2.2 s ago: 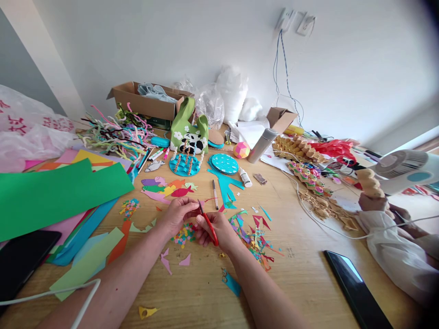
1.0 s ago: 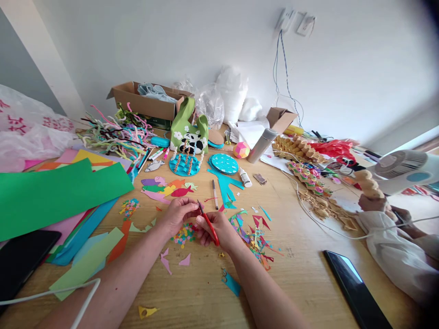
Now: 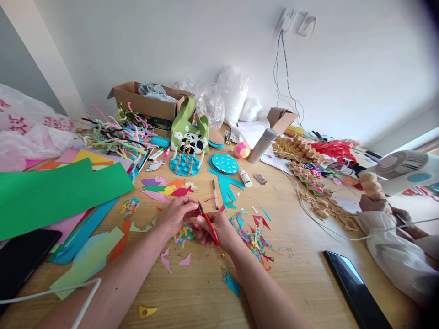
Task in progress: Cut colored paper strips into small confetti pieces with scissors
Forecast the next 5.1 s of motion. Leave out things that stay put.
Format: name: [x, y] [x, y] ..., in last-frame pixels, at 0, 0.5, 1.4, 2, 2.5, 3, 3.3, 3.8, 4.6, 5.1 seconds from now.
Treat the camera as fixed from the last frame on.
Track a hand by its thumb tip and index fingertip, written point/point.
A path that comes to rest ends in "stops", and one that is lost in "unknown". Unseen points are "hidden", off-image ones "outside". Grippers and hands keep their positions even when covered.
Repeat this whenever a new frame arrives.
red-handled scissors: [209, 226] [209, 226] [209, 226] [209, 226] [209, 226] [209, 225] [209, 225] [215, 218] stops
left hand: [201, 206]/[199, 206] [200, 207]/[198, 207] [200, 207]/[198, 207] [200, 206]/[199, 207] [201, 207]/[199, 208] [201, 207]/[199, 207] [201, 207]/[199, 206] [202, 207]/[200, 208] [204, 211]/[202, 213] [205, 213]/[202, 215]
right hand: [195, 219]/[198, 234] [194, 220]/[199, 235] [195, 218]/[196, 231] [194, 220]/[199, 234] [194, 220]/[200, 233] [194, 219]/[202, 232] [194, 220]/[202, 229] [199, 212]/[202, 217] [207, 212]/[208, 213] [205, 212]/[210, 212]

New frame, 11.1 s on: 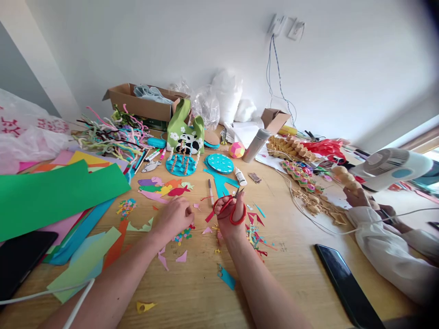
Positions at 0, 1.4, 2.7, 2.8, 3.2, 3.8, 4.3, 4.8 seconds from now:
red-handled scissors: [232, 205] [216, 210] [209, 208] [209, 211] [211, 211] [205, 221] stops
left hand: [192, 213]/[191, 215] [203, 206]/[201, 209] [192, 206]/[192, 211] [193, 204]/[193, 208] [199, 207]/[198, 210] [197, 200]/[196, 198] stops
right hand: [244, 192]/[227, 202] [202, 206]/[206, 206] [206, 205]/[205, 208] [203, 206]/[203, 208] [198, 207]/[203, 208] [191, 215]/[195, 220] [190, 216]/[199, 223] [192, 214]/[193, 222]

